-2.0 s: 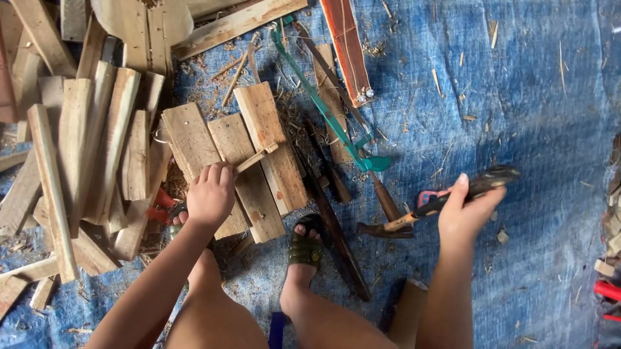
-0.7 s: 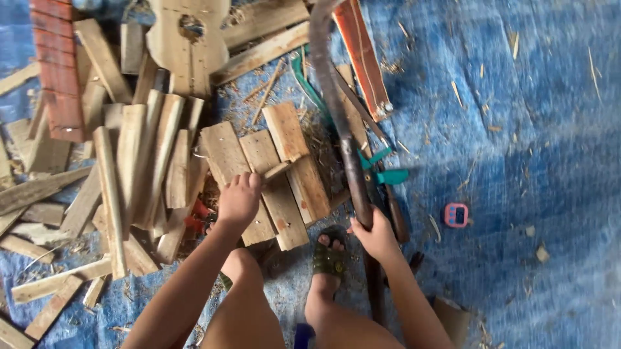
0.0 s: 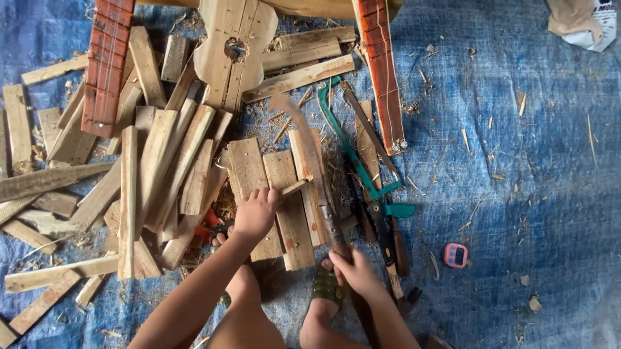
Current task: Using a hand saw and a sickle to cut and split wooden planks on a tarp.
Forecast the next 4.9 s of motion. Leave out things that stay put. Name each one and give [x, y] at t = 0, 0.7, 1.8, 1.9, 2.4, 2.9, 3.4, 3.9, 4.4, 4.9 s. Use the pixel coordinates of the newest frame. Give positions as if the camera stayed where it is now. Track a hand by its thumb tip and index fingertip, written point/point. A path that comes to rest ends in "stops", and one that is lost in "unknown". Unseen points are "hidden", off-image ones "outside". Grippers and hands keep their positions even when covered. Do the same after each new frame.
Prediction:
long-handled sickle: [328, 215] [327, 221] [322, 220] [323, 217] [339, 207] [343, 213] [344, 212] [350, 216] [329, 227] [342, 221]
left hand: [272, 203]/[269, 199] [268, 205]/[267, 199] [277, 200]/[268, 194] [272, 200]/[268, 195] [279, 199]/[269, 194] [280, 198]/[269, 194] [277, 196]/[270, 192] [281, 196]/[272, 190] [283, 195]/[270, 190] [272, 195]/[268, 189]
right hand: [332, 257]/[331, 255] [334, 251]/[338, 256] [323, 258]/[328, 264] [325, 256]/[329, 259] [338, 259]/[343, 246] [341, 260]/[347, 250] [341, 260]/[346, 248] [355, 262]/[351, 254] [339, 263]/[338, 271] [346, 260]/[343, 256]

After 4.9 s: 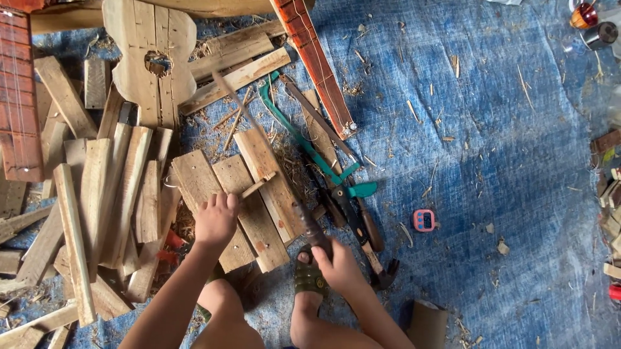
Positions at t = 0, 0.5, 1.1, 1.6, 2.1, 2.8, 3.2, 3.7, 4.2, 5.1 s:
long-handled sickle: [305, 215] [290, 219] [291, 221] [288, 209] [291, 218] [293, 202] [289, 217] [291, 202] [288, 213] [295, 229]
right hand: [316, 252]/[314, 249] [303, 249]/[302, 258] [304, 256]/[304, 257] [302, 248]/[304, 246] [303, 252]/[305, 258] [307, 248]/[308, 239] [300, 251]/[307, 254] [307, 247]/[306, 242] [299, 247]/[305, 251] [308, 262]/[303, 264]

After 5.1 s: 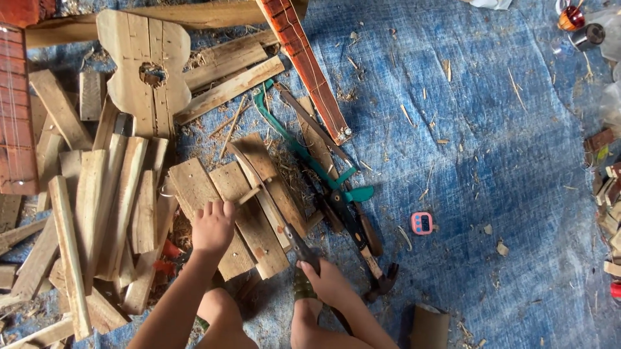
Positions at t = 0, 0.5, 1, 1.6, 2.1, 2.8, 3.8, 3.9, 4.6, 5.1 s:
long-handled sickle: [292, 233] [305, 223] [292, 213] [312, 186] [293, 211] stops
small narrow wooden slat: [245, 198] [243, 183] [245, 177] [243, 175] [246, 176] [247, 179] [243, 175] stops
left hand: [232, 212]/[224, 206] [233, 194]/[223, 193] [233, 190]/[227, 187] [231, 190]/[224, 188] [232, 192]/[227, 190] [232, 196]/[227, 191] [231, 192]/[224, 187] [230, 192]/[223, 187] [228, 194]/[224, 189] [234, 195]/[223, 191]
right hand: [305, 266]/[300, 268] [315, 265]/[312, 260] [306, 242]/[312, 256] [318, 225]/[317, 221] [307, 241]/[313, 253] [299, 241]/[306, 253] [303, 246]/[308, 261] [304, 243]/[311, 258] [300, 245]/[310, 253] [305, 245]/[312, 252]

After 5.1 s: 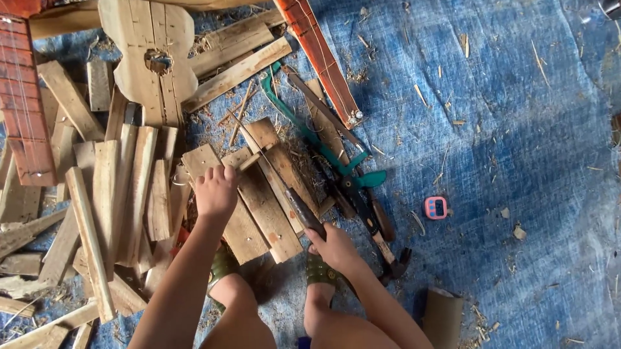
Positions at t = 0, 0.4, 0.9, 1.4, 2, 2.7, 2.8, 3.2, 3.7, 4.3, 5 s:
long-handled sickle: [293, 198] [299, 171] [295, 197] [295, 196] [324, 186] [296, 197] [301, 191] [288, 195] [313, 183] [291, 198] [294, 199]
right hand: [309, 231]/[316, 238] [304, 221]/[315, 213] [310, 227]/[314, 239] [308, 232]/[317, 235] [326, 228]/[328, 222] [312, 231]/[318, 241] [311, 229]/[322, 222] [301, 225]/[306, 241] [319, 224]/[320, 228] [304, 228]/[312, 235] [308, 233]/[315, 239]

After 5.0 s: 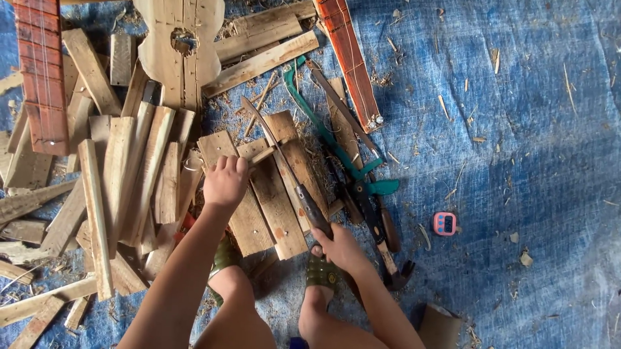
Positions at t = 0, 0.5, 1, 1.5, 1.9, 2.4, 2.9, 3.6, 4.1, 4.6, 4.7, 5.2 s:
long-handled sickle: [304, 195] [324, 172] [303, 193] [321, 183] [306, 194] [306, 197] [324, 184] [307, 194] [304, 189] [304, 191] [303, 190] [323, 183]
right hand: [315, 230]/[320, 237] [322, 216]/[327, 213] [314, 227]/[319, 239] [318, 223]/[328, 217] [318, 230]/[323, 239] [312, 231]/[316, 239] [323, 226]/[331, 221] [318, 229]/[323, 243] [315, 221]/[321, 236] [313, 227]/[320, 243] [314, 226]/[320, 240] [324, 219]/[326, 230]

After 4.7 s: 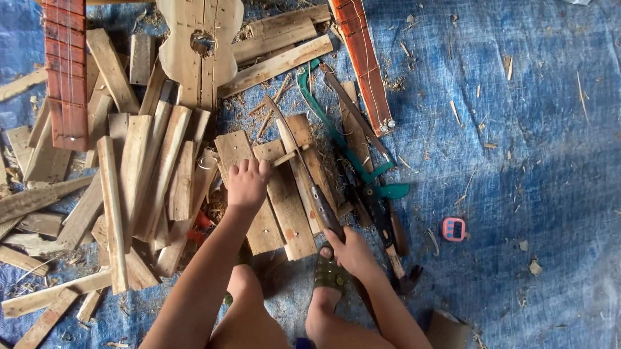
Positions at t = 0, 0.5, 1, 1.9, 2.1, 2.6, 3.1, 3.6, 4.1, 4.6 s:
long-handled sickle: [317, 195] [337, 188] [332, 193] [347, 185] [319, 199] [318, 198] [317, 197] [321, 201] [323, 196] [317, 194]
left hand: [263, 173]/[261, 172] [273, 174]/[257, 165] [269, 178]/[261, 157] [265, 172]/[263, 167] [266, 171]/[266, 167] [264, 170]/[263, 166] [265, 168]/[263, 165] [266, 165]/[266, 160] [263, 167]/[265, 164] [265, 171]/[266, 167]
right hand: [327, 230]/[332, 245] [337, 224]/[338, 235] [338, 232]/[335, 231] [344, 227]/[348, 217] [324, 232]/[328, 246] [329, 234]/[340, 243] [326, 233]/[332, 245] [326, 231]/[331, 242] [328, 232]/[335, 246] [317, 229]/[329, 240]

